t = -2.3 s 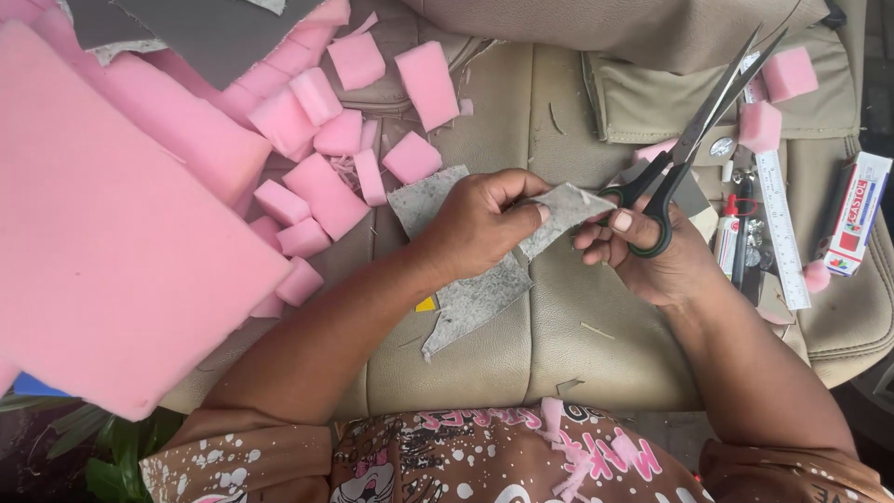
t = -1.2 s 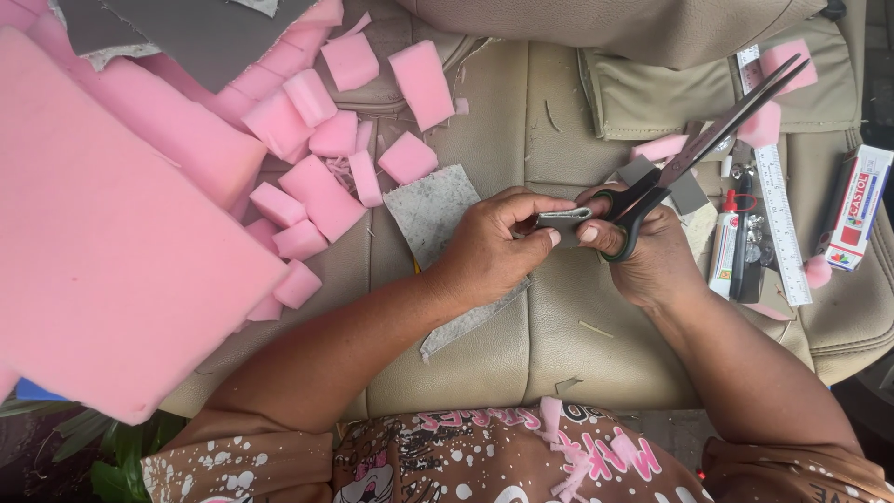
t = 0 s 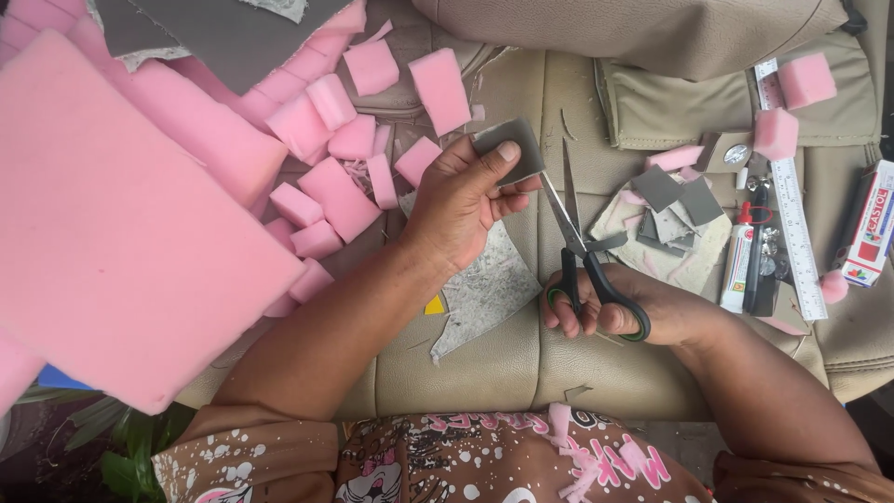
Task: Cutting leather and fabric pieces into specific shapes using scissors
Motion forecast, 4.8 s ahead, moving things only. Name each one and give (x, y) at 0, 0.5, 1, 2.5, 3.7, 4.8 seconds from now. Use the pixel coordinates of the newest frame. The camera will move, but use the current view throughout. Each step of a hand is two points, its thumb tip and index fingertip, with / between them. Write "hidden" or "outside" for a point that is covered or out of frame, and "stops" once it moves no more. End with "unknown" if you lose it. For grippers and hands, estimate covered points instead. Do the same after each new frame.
black-handled scissors: (580, 251) (585, 235) (592, 233) (786, 145) (699, 194) (596, 227)
small grey leather piece: (508, 151) (534, 177) (557, 201) (669, 239) stops
larger grey leather piece with mottled backing: (478, 279) (478, 279) (478, 279) (481, 285) (568, 261) (483, 117)
left hand: (516, 147)/(510, 145) (539, 178)/(540, 171) (566, 206)/(566, 196) (499, 256)/(549, 230) (564, 256)/(575, 228) (446, 114)/(463, 112)
right hand: (613, 318)/(563, 329) (636, 296)/(588, 317) (669, 296)/(593, 316) (712, 180)/(725, 185) (593, 239)/(609, 211) (575, 287)/(566, 279)

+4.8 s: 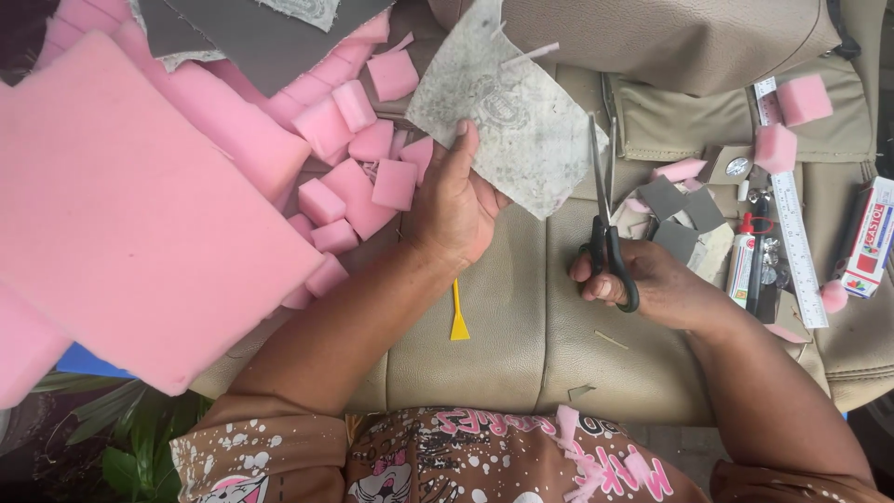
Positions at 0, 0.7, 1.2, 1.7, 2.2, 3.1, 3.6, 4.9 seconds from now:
black-handled scissors: (605, 229) (583, 262) (610, 240) (614, 238) (629, 218) (754, 209) (592, 262) (588, 253)
larger grey leather piece with mottled backing: (506, 115) (490, 115) (567, 138) (559, 174) (519, 104) (611, 205) (453, 82) (520, 121)
left hand: (468, 114)/(484, 114) (513, 144)/(530, 154) (527, 180)/(529, 148) (527, 196)/(521, 198) (503, 133)/(490, 108) (583, 300)/(625, 247) (484, 115)/(474, 79) (535, 164)/(534, 145)
right hand: (585, 286)/(575, 280) (601, 330)/(565, 334) (582, 299)/(578, 292) (596, 284)/(606, 274) (600, 270)/(592, 262) (639, 199)/(663, 178) (575, 327)/(572, 301) (580, 319)/(594, 301)

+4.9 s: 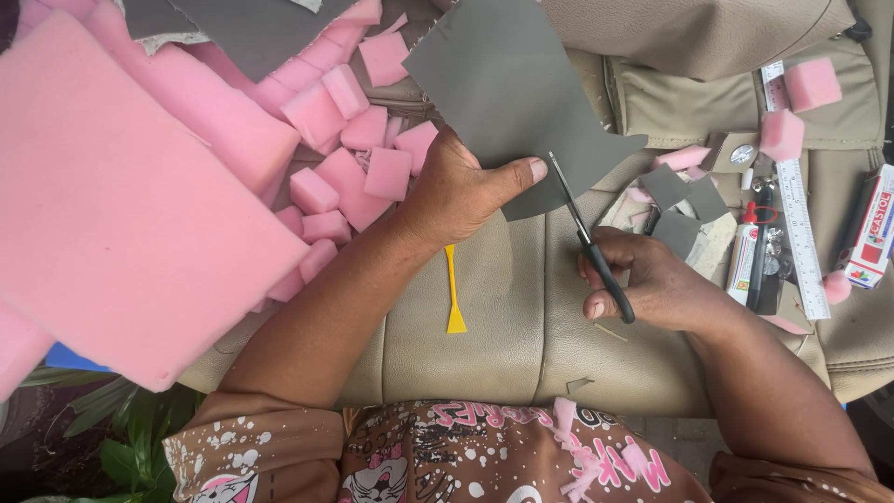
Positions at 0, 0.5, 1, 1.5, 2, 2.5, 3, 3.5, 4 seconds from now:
larger grey leather piece with mottled backing: (517, 105) (524, 110) (514, 111) (514, 107) (518, 102) (528, 111) (537, 114) (536, 117) (536, 125)
left hand: (533, 151)/(532, 130) (550, 161)/(546, 139) (543, 158)/(540, 137) (543, 157)/(537, 140) (552, 175)/(552, 148) (558, 179)/(559, 149) (549, 185)/(549, 152) stops
right hand: (578, 310)/(592, 292) (581, 312)/(589, 288) (581, 315)/(589, 295) (577, 311)/(589, 300) (564, 293)/(578, 276) (571, 310)/(583, 276) (564, 304)/(590, 281) (576, 311)/(581, 283) (571, 308)/(579, 285)

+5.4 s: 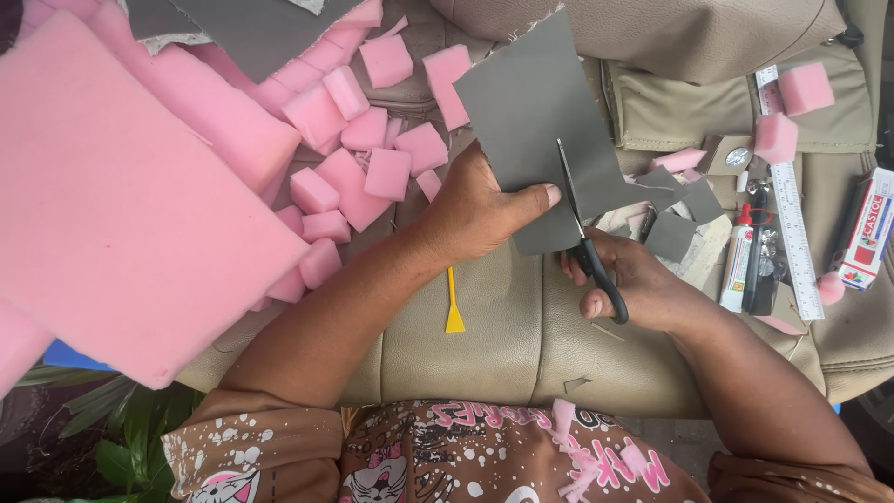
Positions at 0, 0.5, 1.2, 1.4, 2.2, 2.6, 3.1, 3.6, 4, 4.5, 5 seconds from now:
larger grey leather piece with mottled backing: (542, 133) (545, 135) (536, 132) (546, 141) (549, 156) (538, 148) (546, 161) (550, 164) (540, 161) (549, 175) (551, 179)
left hand: (547, 187)/(546, 162) (553, 191)/(555, 169) (542, 174)/(539, 149) (550, 181)/(544, 158) (556, 192)/(558, 170) (545, 172)/(539, 145) (553, 186)/(536, 77) (557, 194)/(539, 84) (539, 167)/(539, 123) (546, 174)/(546, 177) (550, 186)/(551, 187)

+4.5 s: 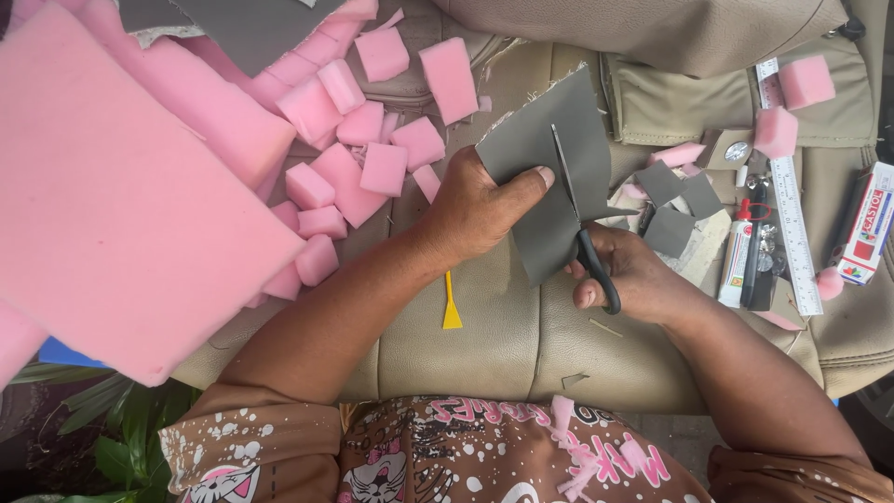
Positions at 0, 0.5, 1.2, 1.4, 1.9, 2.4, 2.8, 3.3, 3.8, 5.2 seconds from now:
larger grey leather piece with mottled backing: (548, 170) (549, 174) (548, 186) (550, 187) (545, 200) (538, 201) (540, 202) (543, 206) (542, 226) (550, 254)
left hand: (545, 169)/(545, 172) (549, 181)/(549, 182) (544, 168)/(538, 182) (547, 164)/(537, 183) (547, 176)/(538, 194) (537, 169)/(528, 185) (538, 168)/(533, 188) (545, 174)/(541, 192) (549, 188)/(543, 205) (564, 221)/(570, 205)
right hand: (568, 301)/(574, 280) (572, 300)/(579, 282) (572, 299)/(572, 276) (572, 303)/(578, 282) (569, 296)/(579, 276) (567, 301)/(576, 281) (568, 297)/(578, 278) (568, 295)/(579, 277) (571, 303)/(574, 279) (612, 322)/(575, 299)

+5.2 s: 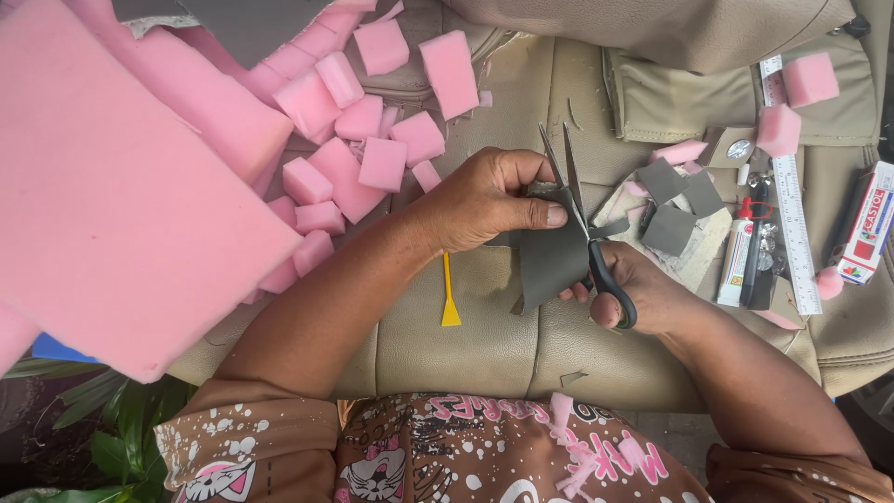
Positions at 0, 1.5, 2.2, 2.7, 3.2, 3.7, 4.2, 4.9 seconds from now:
black-handled scissors: (588, 239) (612, 199) (579, 198) (556, 199) (660, 182) (666, 223) (644, 191) (706, 153)
larger grey leather piece with mottled backing: (550, 251) (515, 113) (588, 278) (588, 185) (555, 177) (542, 250) (588, 219) (577, 216)
left hand: (565, 218)/(572, 202) (486, 134)/(491, 113) (566, 267)/(572, 256) (555, 184)/(555, 179) (547, 165)/(552, 145) (546, 163)/(576, 209) (602, 250)/(583, 198) (554, 204)/(554, 213)
right hand: (612, 321)/(575, 297) (578, 262)/(593, 231) (576, 287)/(580, 283) (567, 264)/(564, 254) (618, 241)/(645, 206) (594, 274)/(635, 206) (606, 221)/(652, 196) (647, 208)/(647, 192)

